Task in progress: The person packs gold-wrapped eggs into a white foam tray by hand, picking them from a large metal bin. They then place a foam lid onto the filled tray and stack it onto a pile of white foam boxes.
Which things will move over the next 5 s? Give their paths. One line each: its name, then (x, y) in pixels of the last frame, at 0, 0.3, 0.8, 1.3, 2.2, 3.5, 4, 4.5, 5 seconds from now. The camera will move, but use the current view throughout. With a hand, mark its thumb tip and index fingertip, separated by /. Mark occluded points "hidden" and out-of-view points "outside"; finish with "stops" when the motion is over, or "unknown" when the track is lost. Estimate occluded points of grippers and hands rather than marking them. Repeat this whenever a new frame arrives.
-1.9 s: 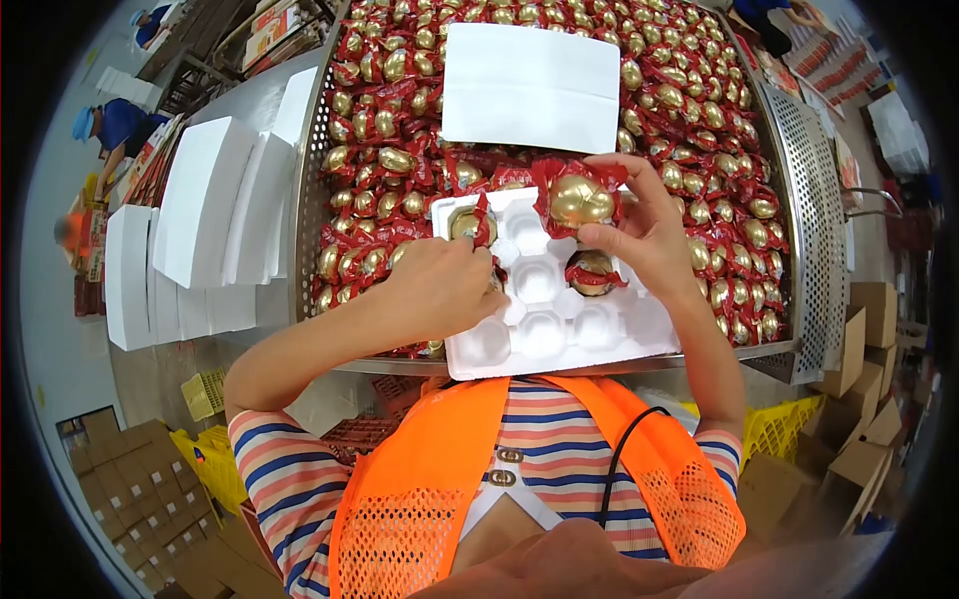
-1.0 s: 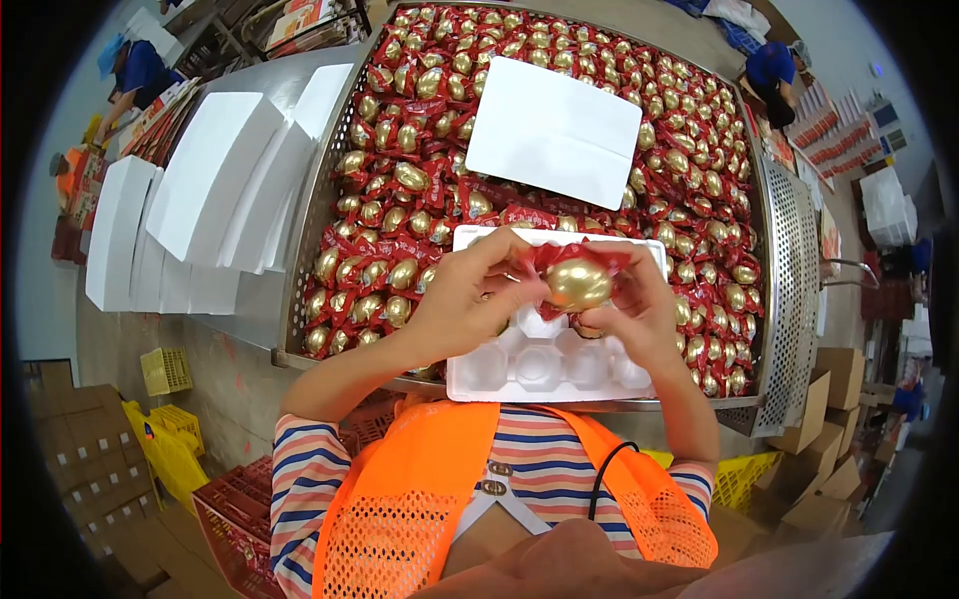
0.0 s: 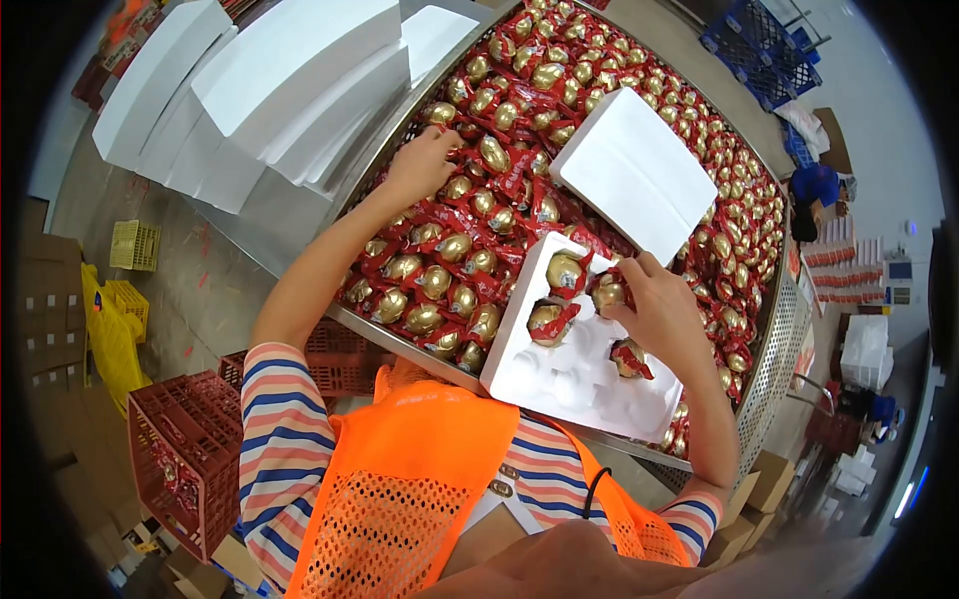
gold egg in red wrapper: hidden hidden (488, 173) (336, 319) hidden hidden hidden hidden hidden
gold egg in red wrapper: hidden hidden hidden hidden hidden (465, 169) (649, 270) (684, 415) (660, 420)
gold egg in red wrapper: hidden hidden hidden hidden hidden hidden (432, 203) (534, 233) (619, 335)
left hand: (446, 166)/(455, 145) (480, 163)/(505, 143) (479, 196)/(470, 164) (345, 335)/(306, 306) (196, 538)/(195, 540) (423, 248)/(439, 218) (429, 204)/(435, 176) (505, 215)/(534, 211) (605, 358)/(633, 298)
right hand: (614, 312)/(626, 277) (607, 308)/(620, 276) (605, 307)/(617, 285) (606, 310)/(619, 285) (607, 312)/(604, 290) (497, 180)/(469, 141) (692, 256)/(648, 238) (679, 432)/(695, 405) (649, 437)/(659, 411)

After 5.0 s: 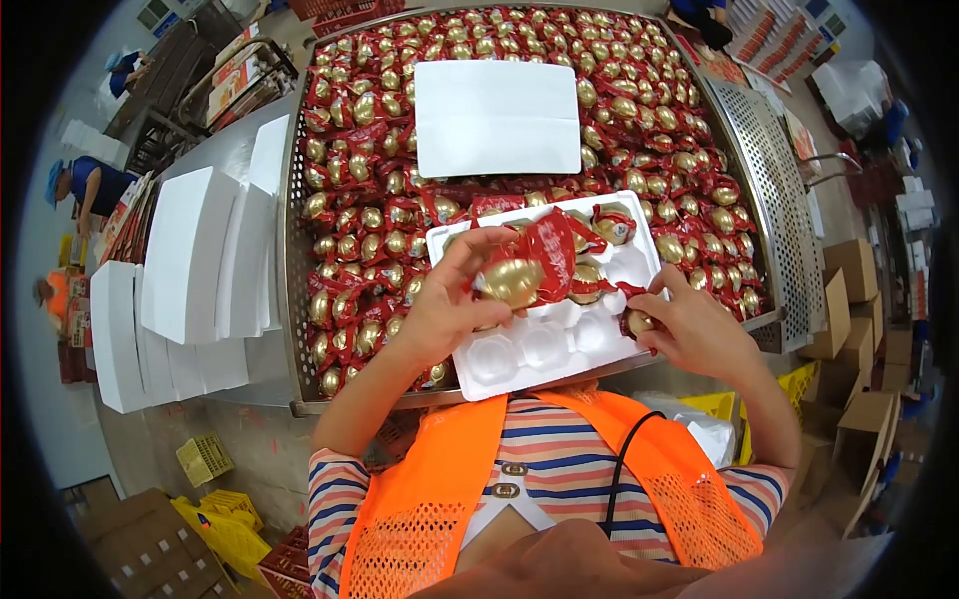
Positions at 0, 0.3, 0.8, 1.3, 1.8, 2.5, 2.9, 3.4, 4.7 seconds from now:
gold egg in red wrapper: (514, 279) (540, 307) (520, 307) (507, 282) (495, 286) (545, 288) (534, 293) (546, 293) hidden
left hand: (510, 309)/(507, 236) (526, 341)/(529, 278) (526, 334)/(533, 254) (514, 309)/(510, 242) (499, 307)/(494, 232) (567, 313)/(558, 264) (549, 314)/(546, 269) (551, 305)/(554, 274) (653, 261)/(659, 255)
right hand: (647, 340)/(639, 308) (650, 343)/(644, 309) (644, 334)/(643, 279) (640, 345)/(644, 313) (648, 339)/(651, 299) (651, 341)/(650, 302) (655, 338)/(652, 301) (688, 293)/(678, 255) (774, 269)/(746, 220)

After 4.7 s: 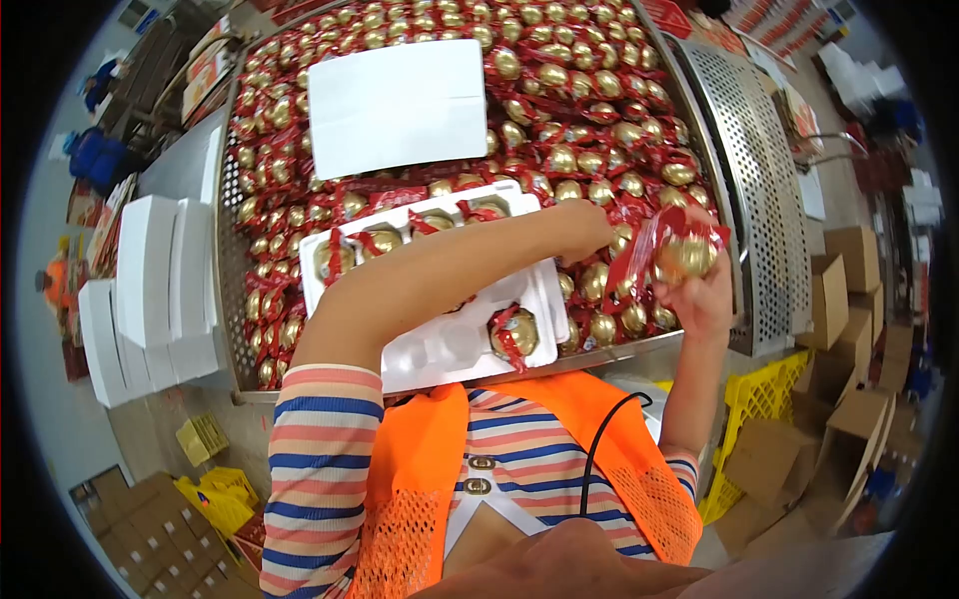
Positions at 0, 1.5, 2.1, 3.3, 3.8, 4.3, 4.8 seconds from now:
gold egg in red wrapper: (682, 255) (508, 270) (497, 280) stops
gold egg in red wrapper: hidden (367, 148) (317, 328) (362, 371) (358, 357) stops
left hand: (566, 255)/(578, 247) (281, 154)/(353, 113) (301, 377)/(263, 316) (351, 398)/(358, 357) (346, 387)/(366, 363) (351, 387)/(369, 364) (351, 381)/(363, 369)
right hand: (688, 288)/(669, 212) (518, 299)/(515, 249) (510, 297)/(483, 275) (548, 288)/(535, 251) (560, 279)/(545, 246) (599, 311)/(589, 272) (669, 239)/(652, 210)

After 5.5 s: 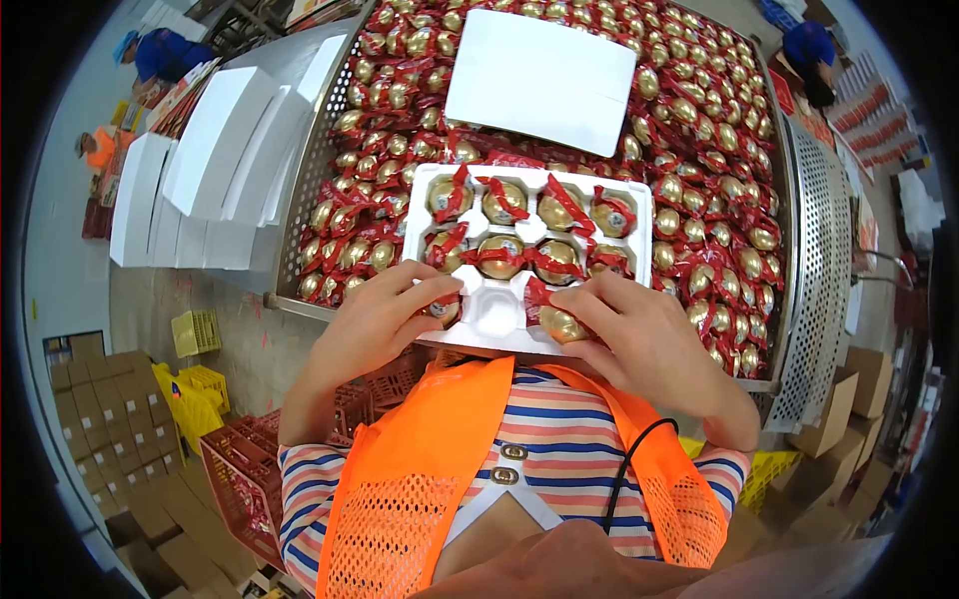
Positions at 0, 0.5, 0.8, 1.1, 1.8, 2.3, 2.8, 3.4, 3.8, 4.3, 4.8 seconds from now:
gold egg in red wrapper: hidden hidden hidden (339, 208) (490, 280) (496, 302) (510, 321) (480, 333) (505, 315) (481, 315) (478, 316)
left hand: (436, 323)/(453, 285) (353, 207)/(353, 189) (358, 229)/(345, 201) (349, 216)/(336, 200) (463, 327)/(479, 227) (488, 343)/(488, 279) (492, 356)/(499, 282) (471, 361)/(470, 289) (503, 342)/(505, 295) (439, 339)/(444, 263) (424, 325)/(413, 282)
right hand: (574, 348)/(565, 307) (545, 349)/(533, 309) (568, 341)/(546, 314) (557, 339)/(542, 318) (586, 258)/(571, 195) (578, 281)/(571, 276) (547, 300)/(545, 274) (555, 332)/(547, 316) (581, 291)/(565, 279) (470, 345)/(480, 300) (486, 336)/(465, 299)

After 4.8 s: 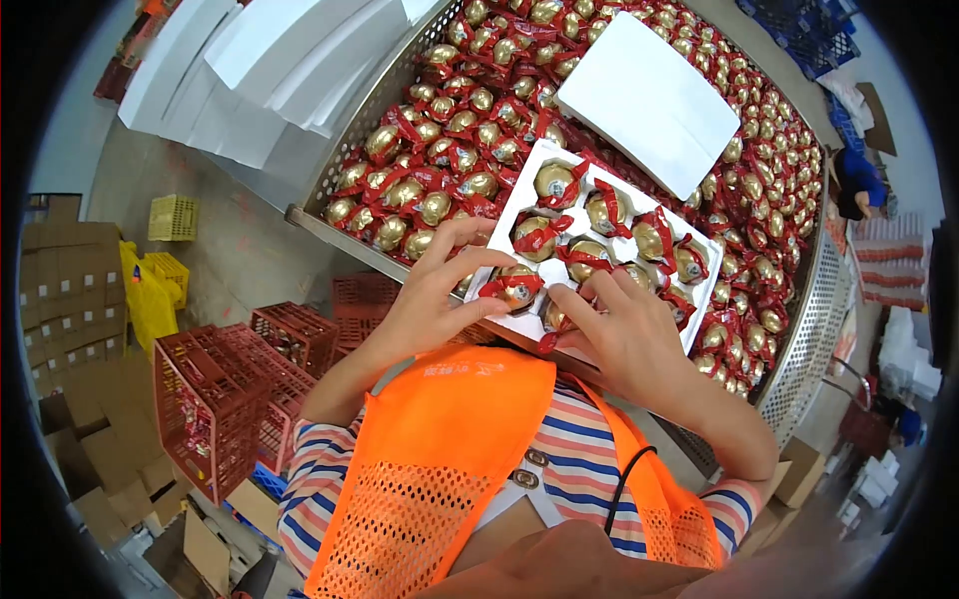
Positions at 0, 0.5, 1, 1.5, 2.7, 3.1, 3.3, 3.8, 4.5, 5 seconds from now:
white foam egg tray: (592, 258) (596, 263) (595, 263) (596, 275) (582, 272) (585, 274) (585, 273) (593, 272) (393, 250) (413, 271)
white foam lid: hidden hidden hidden hidden hidden hidden hidden hidden (603, 265) (564, 71)
gold egg in red wrapper: (608, 210) (608, 210) (608, 210) (608, 210) (608, 210) (608, 210) (608, 210) (613, 217) (375, 200) (357, 238)
gold egg in red wrapper: (536, 237) (536, 237) (536, 237) (536, 237) (536, 237) (536, 237) (536, 237) (533, 244) (308, 296) (339, 308)
gold egg in red wrapper: hidden hidden hidden hidden (663, 361) (661, 363) (659, 364) (657, 367) (478, 301) (503, 296)
gold egg in red wrapper: (589, 261) (589, 261) (589, 261) (589, 261) (589, 261) (589, 261) (589, 261) (585, 268) (345, 280) (381, 287)
gold egg in red wrapper: (674, 305) (674, 305) (674, 305) (674, 305) (674, 305) (674, 305) (674, 305) (675, 317) (454, 237) (475, 244)
gold egg in red wrapper: (514, 288) (516, 289) (509, 298) (502, 294) (513, 290) (513, 290) (513, 290) (508, 295) (328, 346) (360, 356)
gold egg in red wrapper: (612, 341) (612, 341) (612, 341) (612, 341) (612, 341) (612, 337) (611, 337) (607, 342) (420, 316) (457, 312)
gold egg in red wrapper: (562, 317) (557, 313) hidden hidden (572, 315) (572, 315) (572, 315) (563, 322) (372, 335) (403, 337)
left hand: (502, 308)/(509, 261) (498, 307)/(508, 260) (468, 208)/(485, 187) (524, 181)/(526, 153) (547, 197)/(539, 174) (542, 203)/(544, 190) (542, 203)/(543, 190) (543, 219)/(548, 190) (285, 298)/(309, 265) (302, 309)/(299, 269)
right hand: (572, 342)/(568, 300) (563, 324)/(559, 310) (512, 311)/(506, 276) (525, 299)/(523, 269) (653, 377)/(664, 367) (626, 356)/(633, 343) (627, 355)/(629, 340) (696, 317)/(696, 296) (640, 262)/(657, 210) (640, 223)/(623, 156)

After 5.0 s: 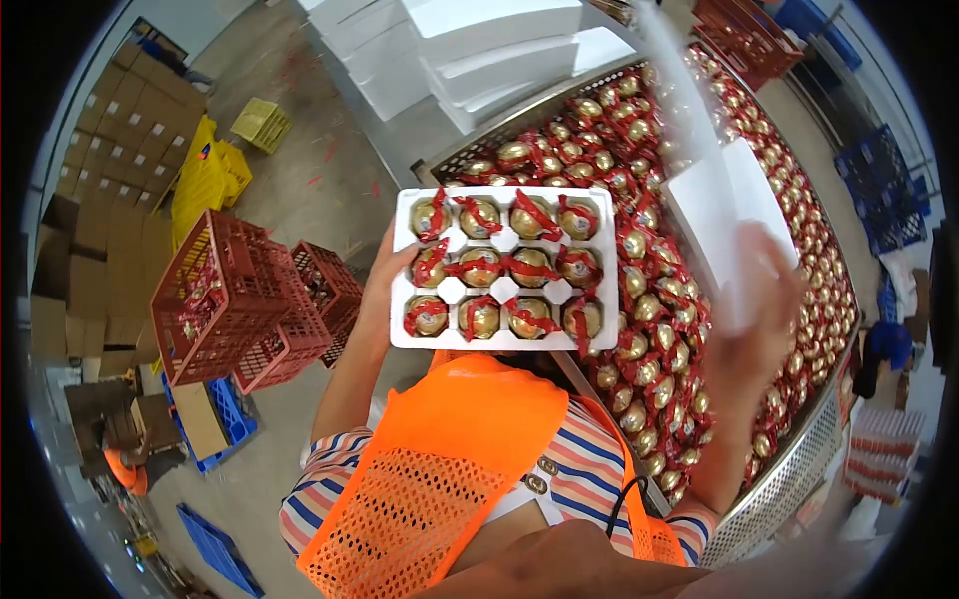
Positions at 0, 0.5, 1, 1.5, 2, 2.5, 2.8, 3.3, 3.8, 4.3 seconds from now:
white foam egg tray: (503, 270) (505, 275) (508, 282) (501, 152) (420, 45) outside outside outside outside outside
white foam lid: (707, 172) (503, 268) (505, 273) (480, 123) outside outside outside outside stops
left hand: (413, 246)/(417, 215) (415, 263)/(422, 231) (420, 277)/(439, 264) (353, 180)/(287, 173) (291, 39)/(253, 22) outside outside outside outside outside
right hand: (721, 289)/(732, 239) (501, 353)/(483, 297) (586, 254)/(584, 236) (664, 157)/(696, 69) outside outside outside outside (728, 104)/(731, 95) (759, 311)/(763, 316)

